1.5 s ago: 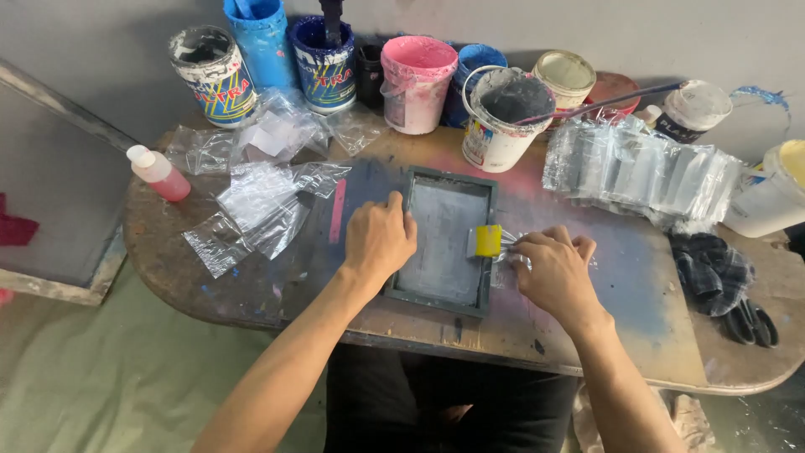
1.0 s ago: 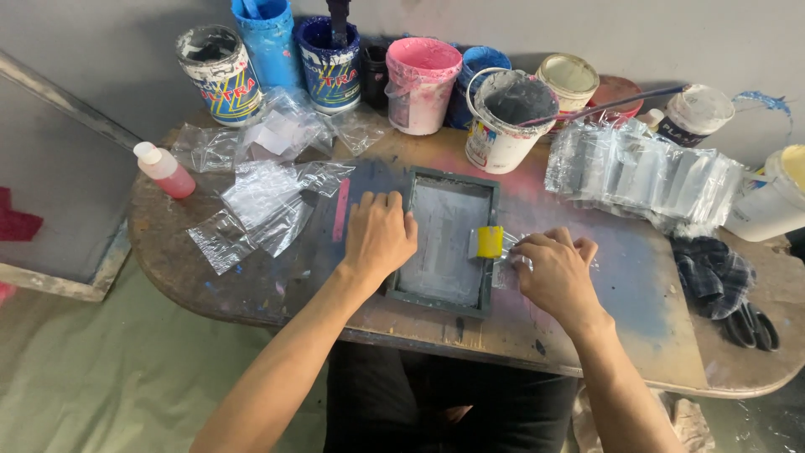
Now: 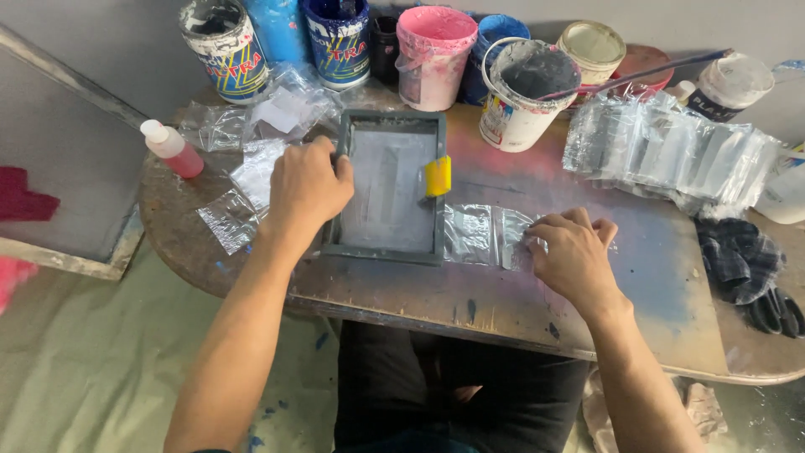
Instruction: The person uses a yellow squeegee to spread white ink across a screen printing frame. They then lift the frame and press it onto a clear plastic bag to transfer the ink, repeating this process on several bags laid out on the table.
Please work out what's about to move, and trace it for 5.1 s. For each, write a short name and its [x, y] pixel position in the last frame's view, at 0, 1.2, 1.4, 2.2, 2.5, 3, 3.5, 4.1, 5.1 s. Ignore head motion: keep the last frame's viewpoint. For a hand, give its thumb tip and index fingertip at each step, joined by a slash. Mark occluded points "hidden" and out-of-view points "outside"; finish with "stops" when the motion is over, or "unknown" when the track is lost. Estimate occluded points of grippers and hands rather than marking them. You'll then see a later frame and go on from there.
small dark screen printing frame: [387, 186] [407, 220] [408, 220] [407, 221] [407, 222] [407, 222] [404, 224] stops
yellow squeegee: [436, 176] [436, 176] [436, 176] [436, 176] [436, 176] [436, 176] [422, 198] [404, 186] [396, 177]
strip of clear plastic bags: [497, 237] [495, 236] [496, 236] [495, 236] [495, 237] [470, 238] stops
left hand: [339, 160]/[330, 160] [366, 196]/[356, 196] [368, 198]/[356, 197] [367, 198]/[357, 199] [366, 198]/[357, 196] [367, 198]/[366, 178] [360, 198]/[366, 183] stops
right hand: [536, 248]/[530, 240] [538, 248]/[530, 238] [539, 249]/[530, 238] [539, 244]/[530, 232] [541, 246]/[533, 229] [507, 210]/[509, 211] [430, 193]/[440, 195] [410, 192]/[411, 182] [404, 185]/[399, 177]

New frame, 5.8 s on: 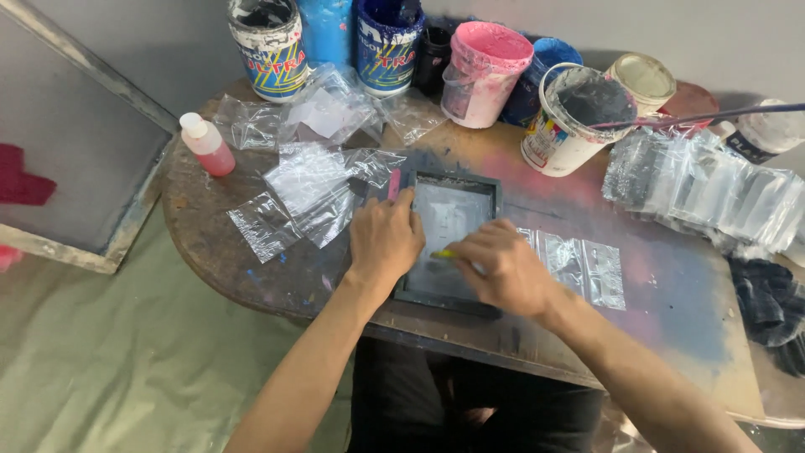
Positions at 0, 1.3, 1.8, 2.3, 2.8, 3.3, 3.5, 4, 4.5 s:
yellow squeegee: [447, 254] [455, 203] [442, 236] [465, 232] [455, 197] [447, 270] [456, 236] [438, 181] [441, 245]
right hand: [451, 261]/[446, 260] [464, 200]/[460, 198] [450, 229]/[441, 239] [476, 231]/[468, 228] [462, 193]/[459, 200] [468, 268]/[449, 274] [465, 234]/[453, 238] [452, 177]/[444, 183] [459, 237]/[447, 252]

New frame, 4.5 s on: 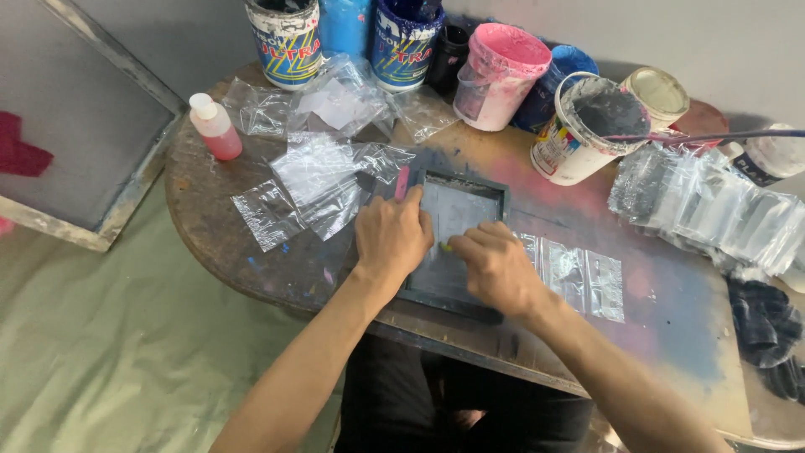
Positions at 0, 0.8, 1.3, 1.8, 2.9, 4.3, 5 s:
yellow squeegee: [448, 247] [437, 179] [448, 278] [467, 200] [464, 195] [458, 203] [466, 238]
right hand: [466, 240]/[453, 254] [444, 176]/[438, 177] [467, 274]/[450, 282] [477, 199]/[472, 197] [475, 197]/[470, 194] [468, 198]/[457, 205] [482, 234]/[471, 233]

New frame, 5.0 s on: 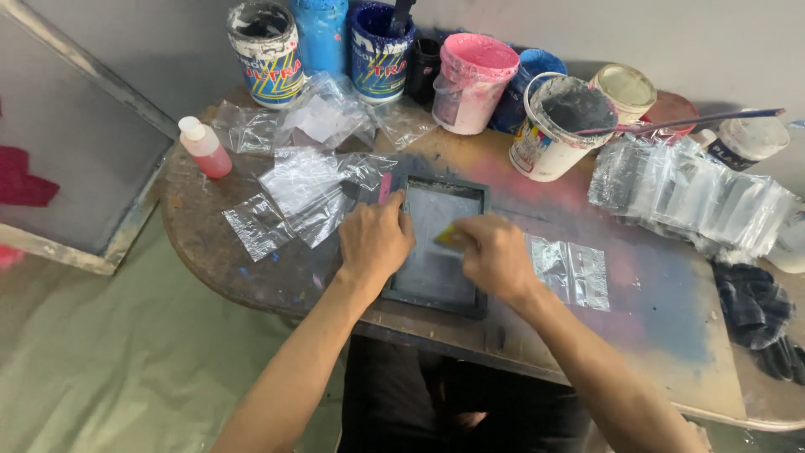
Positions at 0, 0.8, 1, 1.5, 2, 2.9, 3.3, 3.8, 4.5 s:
small dark screen printing frame: [439, 245] [438, 244] [438, 243] [435, 245] [436, 245] [438, 240] [442, 238] [440, 233] [460, 241]
yellow squeegee: [448, 235] [428, 271] [430, 274] [476, 244] [735, 337] stops
strip of clear plastic bags: [540, 260] [540, 260] [540, 260] [540, 260] [540, 260] [534, 267] [522, 270] [520, 270] [543, 269]
left hand: [396, 215]/[400, 197] [396, 216]/[399, 196] [396, 217]/[400, 197] [397, 217]/[401, 198] [394, 215]/[399, 198] [401, 214]/[392, 209] [402, 211]/[394, 207] [399, 209]/[392, 207] [416, 210]/[405, 208]
right hand: [462, 230]/[451, 229] [441, 265]/[427, 277] [447, 273]/[428, 280] [481, 237]/[481, 227] [517, 227]/[516, 220] [523, 269]/[509, 249] [521, 269]/[511, 250] [522, 270]/[510, 250] [549, 260]/[542, 238]

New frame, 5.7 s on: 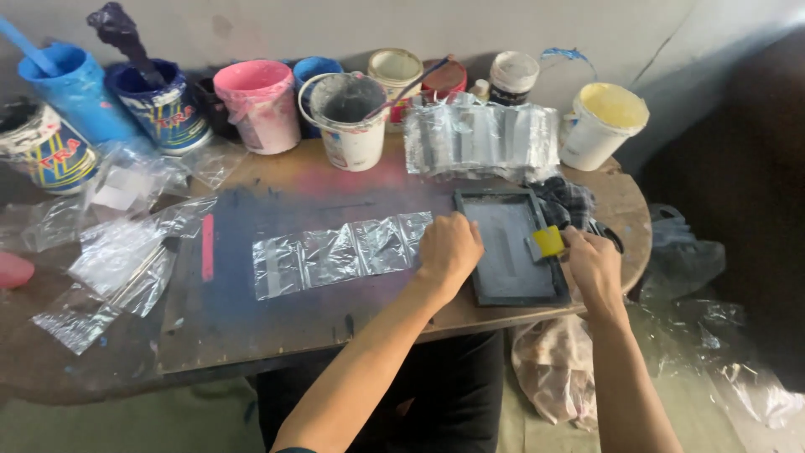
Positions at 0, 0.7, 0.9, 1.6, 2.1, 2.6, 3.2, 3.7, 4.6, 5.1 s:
strip of clear plastic bags: [352, 252] [345, 250] [343, 251] [335, 235] [413, 175] [512, 111] [503, 110] [487, 94] [356, 147] [356, 147]
strip of clear plastic bags: [141, 282] [141, 282] [141, 282] [141, 282] [141, 282] [141, 282] [141, 282] [141, 282] [141, 282] [189, 252]
left hand: [471, 229]/[460, 239] [247, 244]/[250, 238] [251, 246]/[255, 235] [247, 234]/[244, 239] [316, 168]/[309, 159] [414, 115]/[417, 111] [412, 120]/[415, 113] [400, 139]/[393, 146] [184, 275]/[182, 274] [178, 270]/[174, 270]
right hand: [567, 227]/[561, 234] [434, 210]/[427, 204] [430, 213]/[427, 208] [436, 197]/[436, 192] [521, 151]/[529, 139] [598, 107]/[588, 95] [564, 118]/[559, 110] [519, 114]/[518, 110] [220, 208]/[190, 184] [196, 246]/[175, 238]

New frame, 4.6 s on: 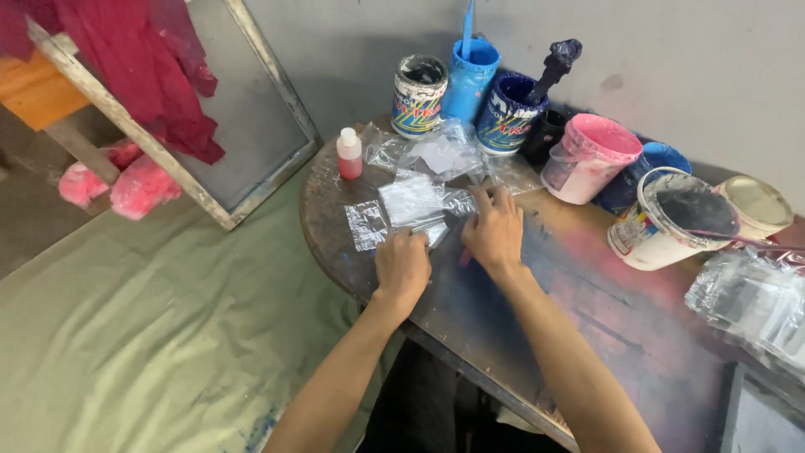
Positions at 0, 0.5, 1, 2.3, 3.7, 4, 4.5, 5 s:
strip of clear plastic bags: [430, 232] [425, 232] [444, 224] [474, 239] [520, 256] [531, 272] [543, 273] [561, 286]
left hand: [424, 251]/[421, 249] [424, 246]/[419, 243] [437, 231]/[431, 228] [470, 207]/[475, 211] [502, 269]/[477, 232] [492, 249]/[464, 220] [474, 278]/[456, 273] [515, 283]/[501, 250]
right hand: [479, 220]/[473, 190] [441, 235]/[432, 219] [453, 229]/[449, 220] [451, 260]/[443, 240] [603, 308]/[614, 279] [642, 347]/[659, 316] [651, 358]/[691, 312] [575, 341]/[615, 333]

